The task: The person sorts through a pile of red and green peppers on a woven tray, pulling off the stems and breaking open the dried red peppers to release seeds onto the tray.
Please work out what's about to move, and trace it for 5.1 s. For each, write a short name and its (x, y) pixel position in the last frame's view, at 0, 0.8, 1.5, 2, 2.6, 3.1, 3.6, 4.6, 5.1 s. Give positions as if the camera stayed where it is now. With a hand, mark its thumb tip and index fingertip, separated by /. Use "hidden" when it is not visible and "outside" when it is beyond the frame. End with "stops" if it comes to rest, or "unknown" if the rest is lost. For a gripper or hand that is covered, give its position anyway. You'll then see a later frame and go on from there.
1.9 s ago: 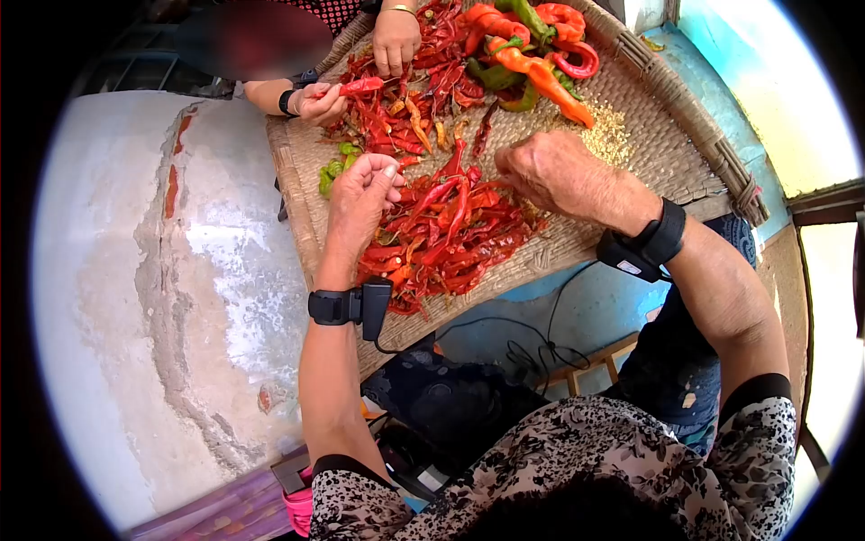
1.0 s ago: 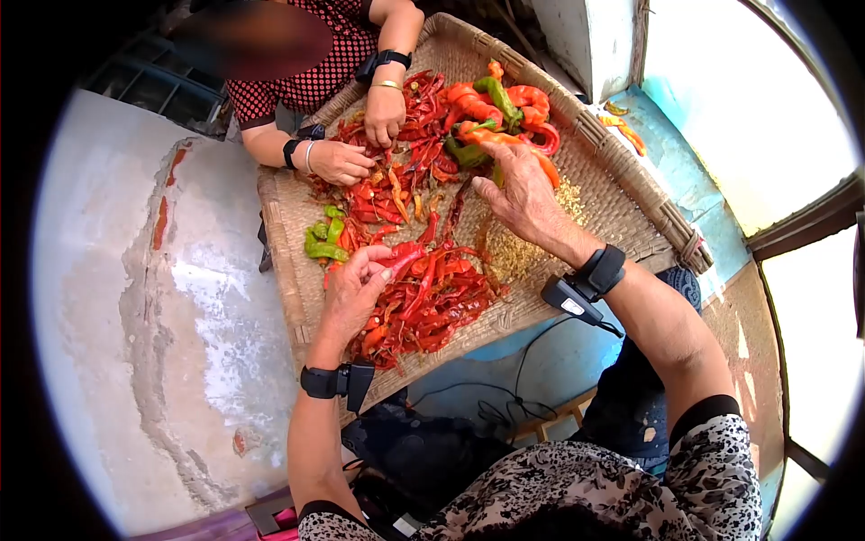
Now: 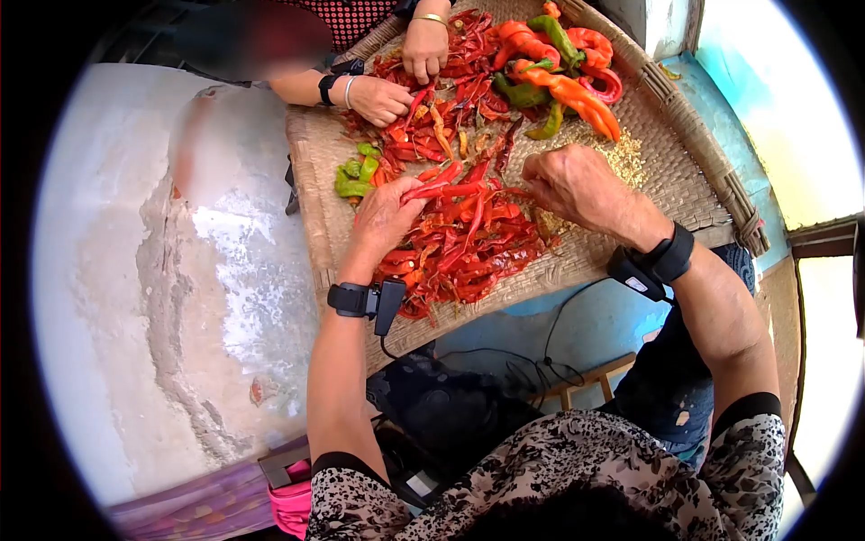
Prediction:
large red pepper: (432, 187) (481, 178) (510, 176) (471, 136) hidden hidden hidden hidden hidden
left hand: (421, 196)/(420, 187) (462, 210)/(460, 197) (386, 121)/(353, 96) (454, 171)/(455, 184) (515, 174)/(495, 143) (412, 207)/(393, 190) (391, 235)/(385, 228) (370, 236)/(370, 231) (364, 238)/(315, 234)
right hand: (530, 184)/(543, 177) (503, 207)/(501, 167) (518, 140)/(527, 158) (529, 125)/(526, 125) (530, 133)/(528, 139) (522, 173)/(527, 177) (442, 181)/(441, 173) (464, 174)/(460, 166) (448, 213)/(412, 178)

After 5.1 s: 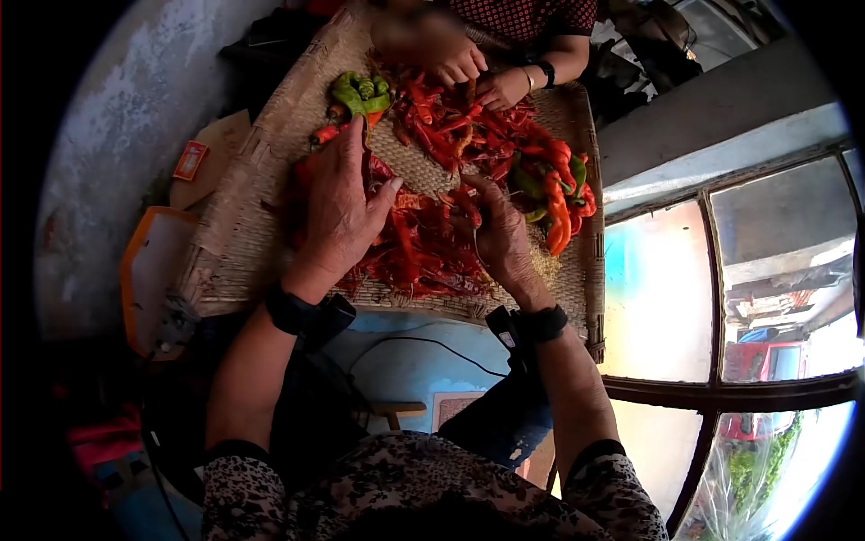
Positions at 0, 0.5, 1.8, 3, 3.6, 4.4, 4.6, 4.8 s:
left hand: (384, 167)/(347, 112) (418, 213)/(413, 191) (400, 195)/(405, 181) (395, 202)/(393, 201) (398, 203)/(395, 201) (394, 205)/(396, 201) (395, 207)/(397, 200) (422, 200)/(420, 180)
right hand: (454, 215)/(467, 170) (447, 216)/(464, 155) (505, 130)/(490, 130) (497, 237)/(505, 235) (493, 224)/(496, 208) (498, 170)/(493, 167) (490, 174)/(485, 174) (455, 194)/(451, 194)

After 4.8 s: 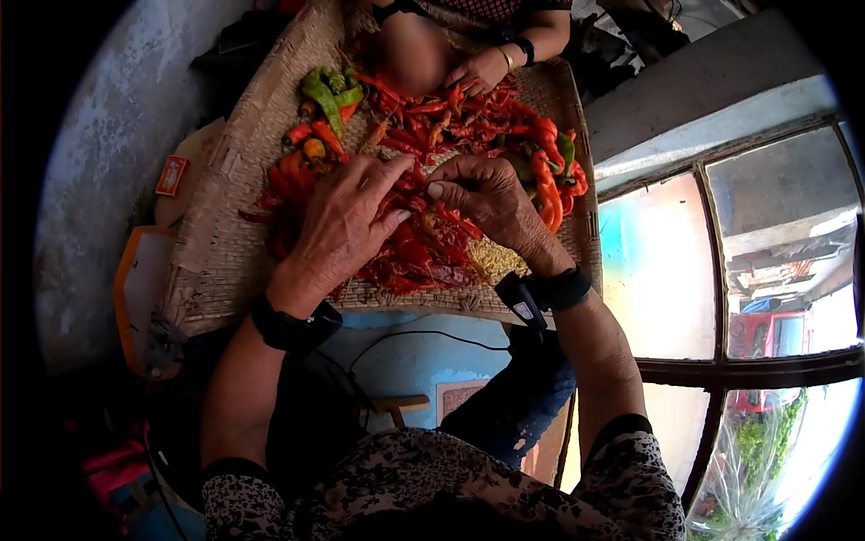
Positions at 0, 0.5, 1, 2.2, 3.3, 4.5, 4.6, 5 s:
left hand: (397, 193)/(394, 172) (381, 194)/(373, 182) (382, 203)/(385, 173) (381, 181)/(370, 177) (384, 195)/(374, 183) (387, 207)/(384, 191) stops
right hand: (431, 184)/(428, 184) (510, 113)/(501, 115) (434, 186)/(431, 169) (514, 112)/(509, 106) (452, 192)/(445, 178) (483, 224)/(486, 220) (482, 217)/(484, 213) (490, 162)/(496, 142)

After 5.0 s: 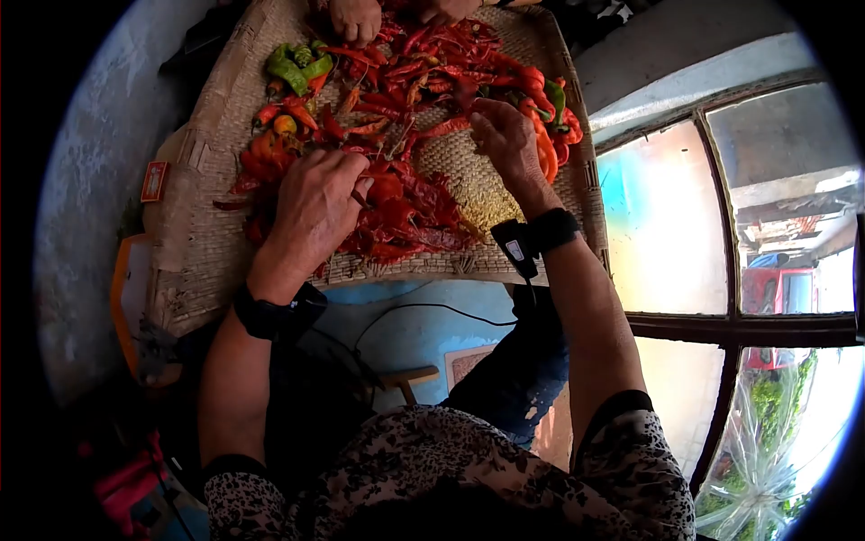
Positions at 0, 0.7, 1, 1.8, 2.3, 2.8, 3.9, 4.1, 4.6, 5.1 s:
left hand: (359, 176)/(357, 162) (357, 180)/(356, 168) (357, 183)/(358, 169) (359, 182)/(357, 174) stops
right hand: (473, 114)/(478, 94) (451, 132)/(456, 130) (467, 65)/(469, 67) (442, 143)/(443, 139) (491, 56)/(484, 65) (424, 149)/(431, 146) (368, 126)/(354, 88) (353, 127)/(331, 96) (426, 157)/(416, 132) (439, 135)/(438, 128)

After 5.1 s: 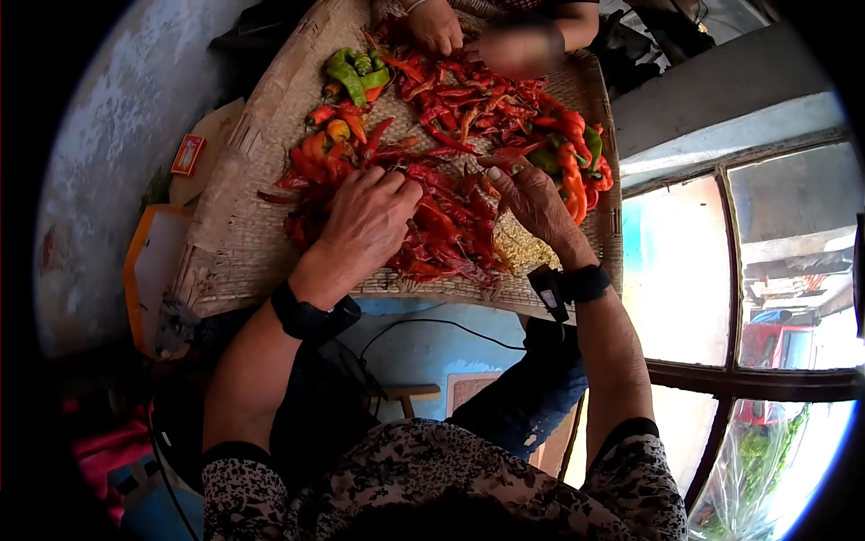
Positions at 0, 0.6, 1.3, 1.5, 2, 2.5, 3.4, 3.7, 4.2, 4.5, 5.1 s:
pale dried chili with long stem: hidden hidden hidden hidden hidden hidden hidden hidden hidden (470, 216) (545, 110)
right hand: (488, 169)/(486, 160) (562, 97)/(541, 111) (509, 162)/(512, 162) (537, 119)/(541, 110) (449, 149)/(446, 136) (489, 205)/(496, 193) (479, 179)/(486, 176) (467, 195)/(477, 193) (542, 108)/(533, 110) (467, 192)/(469, 184) (531, 141)/(534, 126)

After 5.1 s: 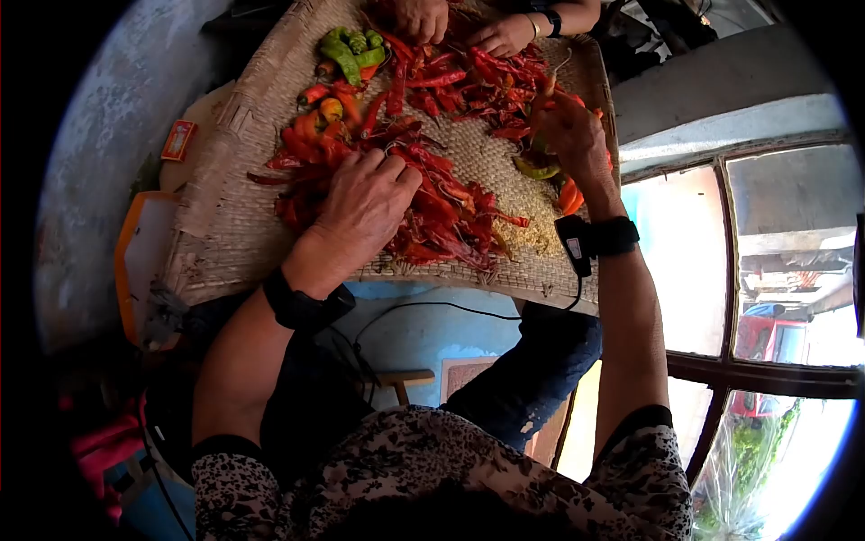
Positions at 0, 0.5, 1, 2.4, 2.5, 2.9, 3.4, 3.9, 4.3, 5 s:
flat dried red pepper: (396, 92) (396, 92) (396, 92) (461, 138) (470, 114) hidden hidden hidden hidden hidden
left hand: (402, 183)/(401, 181) (400, 184)/(400, 182) (392, 191)/(401, 184) (395, 196)/(400, 184) (396, 197)/(402, 185) (394, 198)/(399, 185) (401, 199)/(401, 188) (398, 201)/(402, 189) stops
right hand: (531, 122)/(534, 108) (511, 199)/(514, 194) (431, 126)/(419, 101) (469, 92)/(469, 100) (480, 74)/(478, 83) (421, 133)/(447, 132) (485, 60)/(496, 52) (352, 91)/(353, 80) (397, 74)/(400, 70) (381, 145)/(400, 117)

